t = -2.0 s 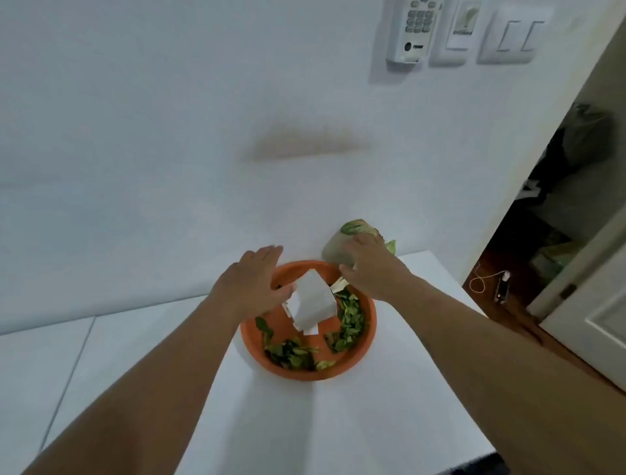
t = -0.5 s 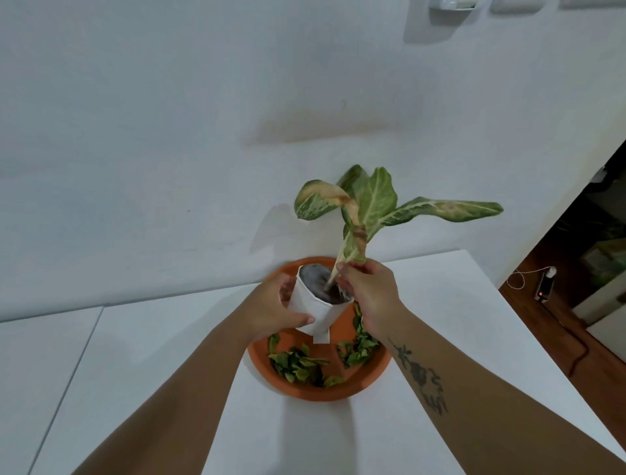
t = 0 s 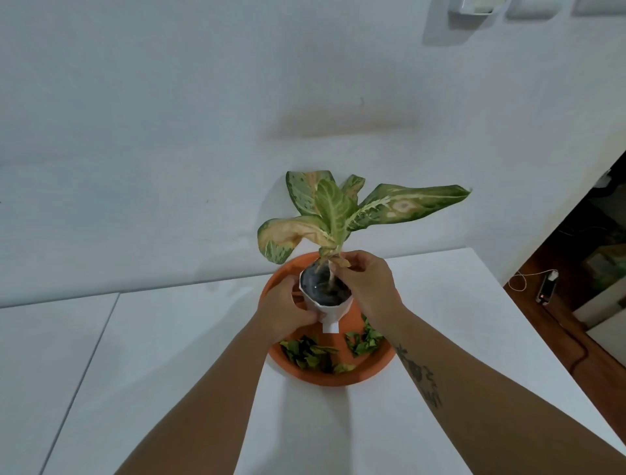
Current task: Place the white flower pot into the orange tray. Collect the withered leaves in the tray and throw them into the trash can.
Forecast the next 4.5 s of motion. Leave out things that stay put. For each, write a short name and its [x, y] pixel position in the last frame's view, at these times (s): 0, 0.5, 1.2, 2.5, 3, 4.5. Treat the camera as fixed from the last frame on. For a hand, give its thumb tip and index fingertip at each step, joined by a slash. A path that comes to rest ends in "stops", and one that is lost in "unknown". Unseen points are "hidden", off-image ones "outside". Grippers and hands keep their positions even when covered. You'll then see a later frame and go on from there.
large bunch of withered leaves: [360, 342] [360, 342] [348, 350] [333, 335] [329, 337] [337, 329]
left hand: [323, 318]/[315, 279] [299, 305]/[299, 289] [328, 363]/[316, 324] [314, 340]/[316, 331] [313, 332]/[313, 325] [317, 323]/[318, 317]
right hand: [335, 265]/[335, 260] [381, 270]/[373, 263] [361, 343]/[350, 315] [357, 334]/[354, 331] [360, 336]/[356, 329] [356, 322]/[354, 317]

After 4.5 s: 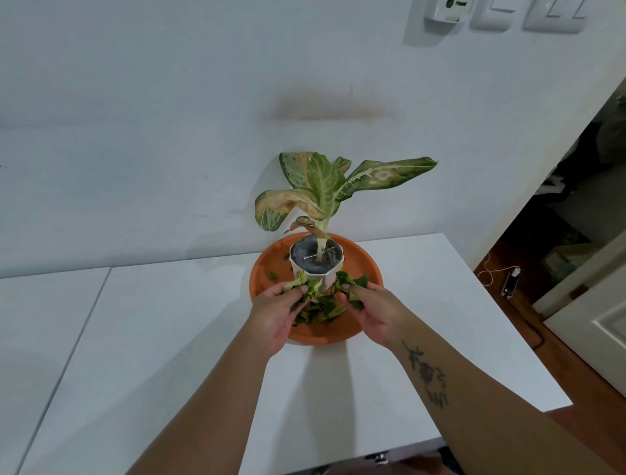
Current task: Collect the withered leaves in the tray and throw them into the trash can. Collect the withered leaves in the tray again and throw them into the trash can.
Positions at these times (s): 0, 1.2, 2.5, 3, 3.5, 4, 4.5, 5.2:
large bunch of withered leaves: [326, 287] [541, 299] [522, 381] [481, 417] [468, 417] [468, 417] [468, 417] hidden
left hand: [306, 288]/[307, 283] [529, 297]/[526, 292] [519, 375]/[508, 374] [480, 411]/[480, 408] [463, 398]/[457, 405] [484, 371]/[485, 380] [558, 315]/[562, 315] [383, 312]/[380, 310]
right hand: [342, 286]/[339, 283] [578, 301]/[569, 296] [546, 377]/[547, 373] [499, 417]/[493, 413] [495, 399]/[483, 413] [530, 368]/[511, 378] [586, 298]/[575, 297] [456, 303]/[449, 300]

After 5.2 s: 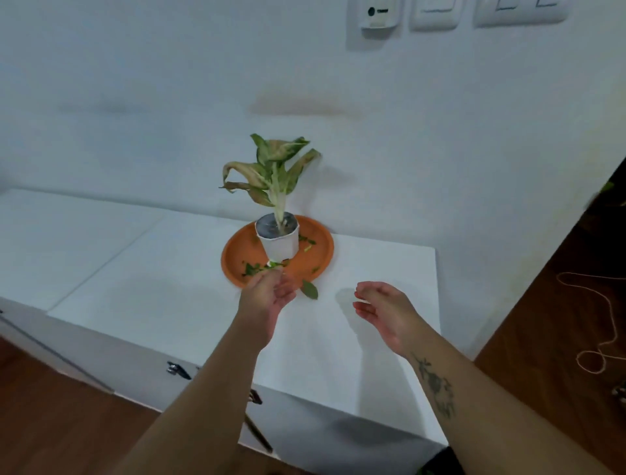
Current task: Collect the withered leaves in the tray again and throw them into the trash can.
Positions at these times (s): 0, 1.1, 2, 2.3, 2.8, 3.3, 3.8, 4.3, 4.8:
small bunch of yellow-green leaves: [267, 266] [267, 273] [282, 285] [282, 285] [282, 285] [280, 284] [281, 283] [276, 282] [281, 284]
left hand: [280, 271]/[285, 272] [230, 252]/[228, 248] [228, 250]/[230, 241] [227, 251]/[230, 240] [255, 247]/[265, 234] [261, 255]/[265, 259] [261, 264]/[269, 266] [263, 274]/[274, 271] [269, 263]/[267, 245]
right hand: [358, 291]/[357, 288] [263, 264]/[268, 260] [288, 260]/[293, 259] [301, 249]/[305, 235] [309, 252]/[307, 236] [304, 263]/[295, 261] [296, 270]/[286, 268] [280, 275]/[277, 278] [291, 265]/[293, 261]

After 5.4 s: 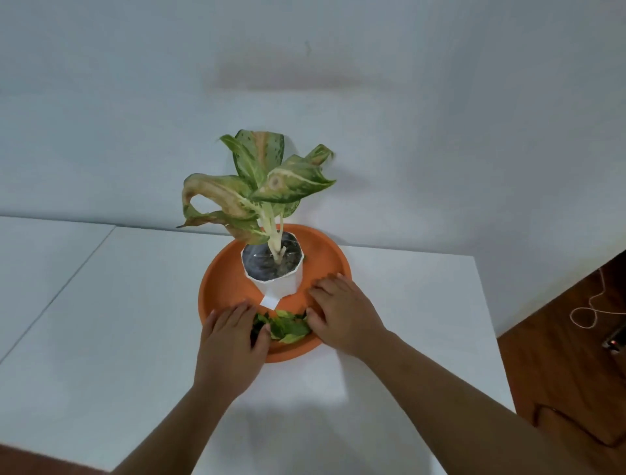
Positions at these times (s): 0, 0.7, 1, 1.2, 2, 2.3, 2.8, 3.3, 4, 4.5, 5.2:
left hand: [263, 327]/[254, 313] [267, 326]/[254, 303] [266, 327]/[253, 307] [267, 328]/[253, 309] [258, 302]/[250, 277] [255, 295]/[258, 265] [267, 290]/[259, 274] [260, 323]/[262, 306] [262, 329]/[260, 301] [262, 345]/[269, 302] [254, 344]/[262, 309]
right hand: [311, 311]/[313, 298] [298, 261]/[278, 245] [315, 285]/[297, 271] [315, 291]/[300, 281] [300, 306]/[296, 289] [279, 323]/[282, 298] [283, 305]/[291, 286] [258, 338]/[263, 328] [284, 333]/[287, 321] [280, 340]/[277, 304] [265, 340]/[270, 312]

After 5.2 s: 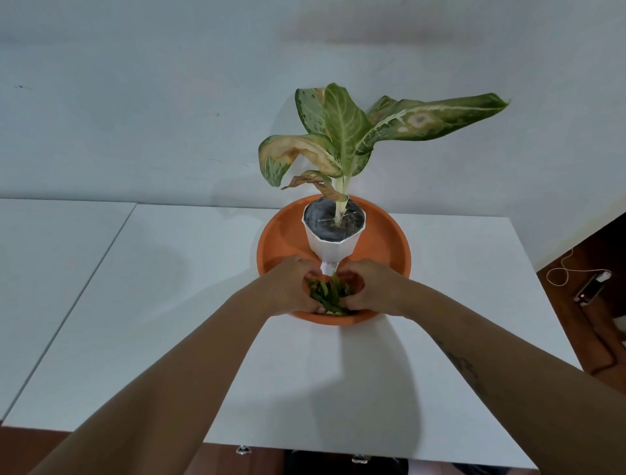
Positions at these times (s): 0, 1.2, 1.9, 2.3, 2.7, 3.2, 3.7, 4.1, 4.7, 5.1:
small bunch of yellow-green leaves: [330, 293] [334, 270] [345, 260] [387, 265] [417, 269] [489, 294] [570, 320] outside outside outside
left hand: [326, 310]/[324, 277] [316, 277]/[319, 271] [332, 270]/[334, 264] [373, 277]/[376, 270] [403, 283]/[404, 277] [470, 309]/[469, 304] [548, 326]/[546, 322] outside/[624, 341] outside outside
right hand: [339, 304]/[334, 279] [348, 271]/[348, 271] [356, 262]/[356, 262] [402, 268]/[403, 266] [437, 270]/[436, 269] [512, 292]/[514, 292] [594, 325]/[592, 323] outside outside outside

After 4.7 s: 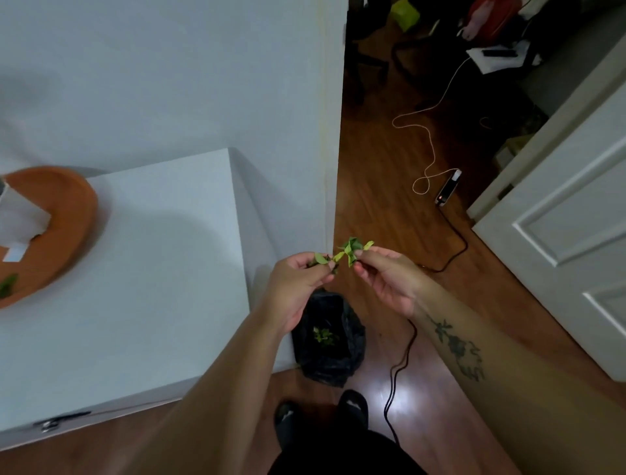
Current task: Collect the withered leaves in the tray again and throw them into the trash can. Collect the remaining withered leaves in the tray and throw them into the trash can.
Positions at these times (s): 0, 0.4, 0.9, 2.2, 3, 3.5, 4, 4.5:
small bunch of yellow-green leaves: [342, 254] [347, 276] [341, 318] [332, 327] hidden hidden hidden hidden
left hand: [333, 265]/[336, 260] [337, 281]/[338, 277] [335, 320]/[335, 316] [337, 264]/[337, 263] [111, 229]/[117, 226] outside outside outside/[13, 270]
right hand: [355, 252]/[353, 251] [357, 277]/[356, 276] [347, 316]/[345, 314] [360, 261]/[357, 260] [153, 197]/[152, 203] outside outside [19, 283]/[13, 271]

